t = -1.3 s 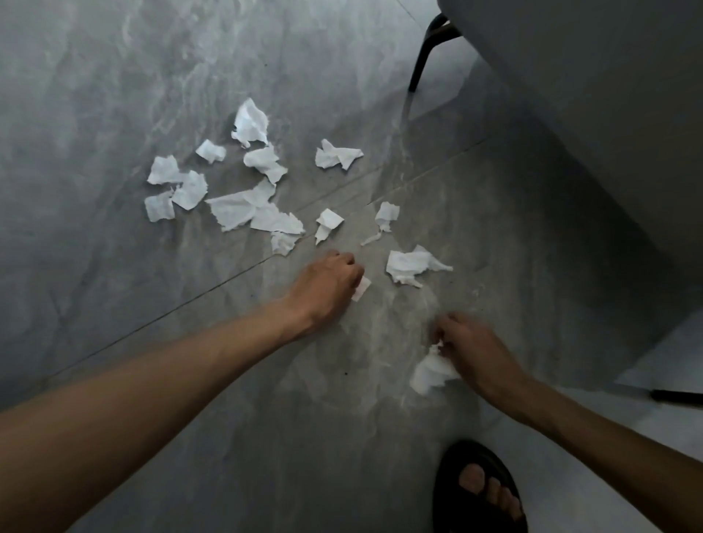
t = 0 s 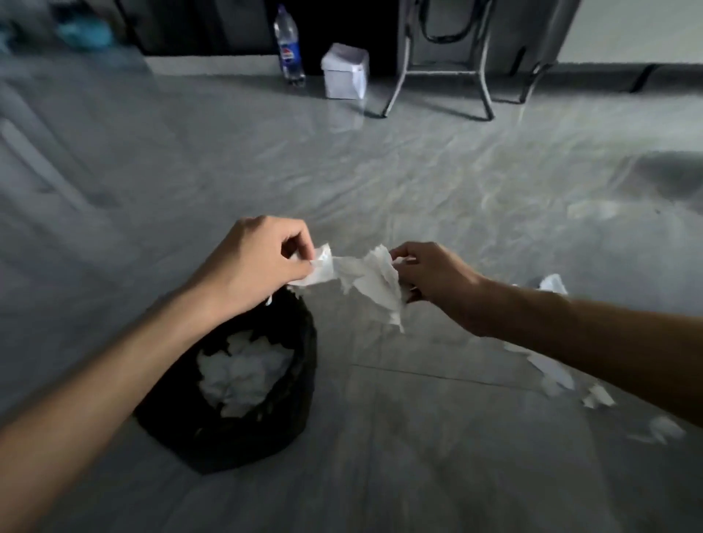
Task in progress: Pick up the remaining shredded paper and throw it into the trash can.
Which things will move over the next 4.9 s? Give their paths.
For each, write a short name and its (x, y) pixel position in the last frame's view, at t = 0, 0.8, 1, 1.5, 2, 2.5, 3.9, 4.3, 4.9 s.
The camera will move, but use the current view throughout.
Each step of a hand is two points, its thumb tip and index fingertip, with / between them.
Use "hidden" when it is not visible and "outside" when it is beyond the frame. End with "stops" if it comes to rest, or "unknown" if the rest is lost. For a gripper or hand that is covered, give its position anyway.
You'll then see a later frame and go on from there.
bunch of white paper scraps: (549, 368) (549, 368) (549, 368) (549, 368) (543, 350) (548, 341) (446, 281) (248, 338) hidden
bunch of white paper scraps: (599, 396) (599, 396) (599, 396) (599, 396) (599, 396) (601, 384) (490, 296) (310, 270) hidden
left hand: (311, 267)/(308, 264) (251, 314)/(264, 302) (360, 297)/(366, 286) (556, 350)/(562, 336) (558, 390)/(562, 370) (539, 354)/(533, 348) (443, 290)/(440, 280) (253, 344)/(246, 337) (279, 292)/(289, 277)
right hand: (383, 268)/(379, 269) (303, 307)/(294, 298) (413, 301)/(398, 294) (633, 401)/(635, 386) (616, 411)/(609, 389) (608, 382)/(606, 377) (485, 298)/(490, 301) (312, 278)/(310, 276) (333, 290)/(322, 286)

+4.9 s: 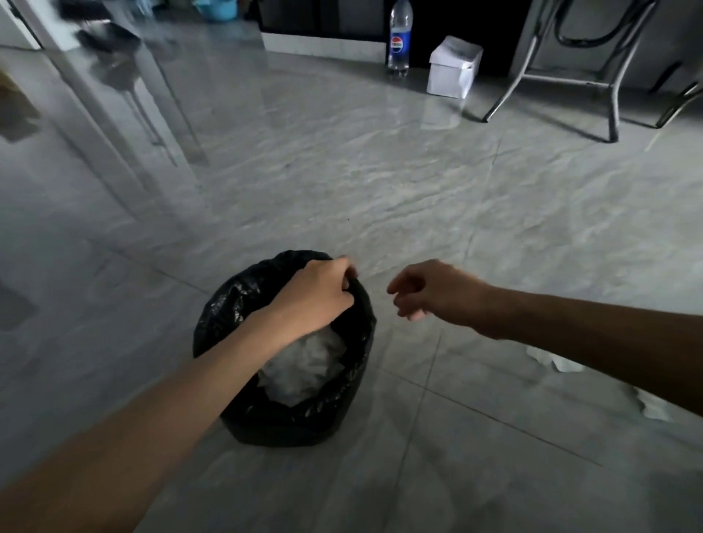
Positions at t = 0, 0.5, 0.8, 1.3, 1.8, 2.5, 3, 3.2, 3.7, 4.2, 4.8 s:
bunch of small white paper scraps: (555, 359) (555, 359) (558, 351) (540, 355) (551, 354) (545, 377) (528, 284) (390, 305) hidden hidden hidden
bunch of small white paper scraps: (652, 404) (652, 404) (645, 394) (600, 347) (616, 360) (620, 384) (556, 335) (486, 314) hidden hidden hidden
left hand: (352, 293)/(364, 281) (565, 335)/(567, 324) (564, 364)/(564, 342) (545, 356)/(540, 355) (581, 374)/(582, 374) (566, 368)/(564, 367) (540, 284)/(545, 279) (397, 302)/(398, 297) (303, 297)/(317, 289) (543, 308)/(544, 302) (588, 358)/(585, 356)
right hand: (408, 306)/(398, 298) (646, 390)/(642, 374) (646, 414)/(642, 393) (603, 356)/(600, 354) (624, 366)/(620, 359) (621, 386)/(619, 380) (543, 329)/(544, 326) (463, 308)/(465, 304) (360, 308)/(353, 293) (573, 344)/(564, 338) (643, 366)/(648, 352)

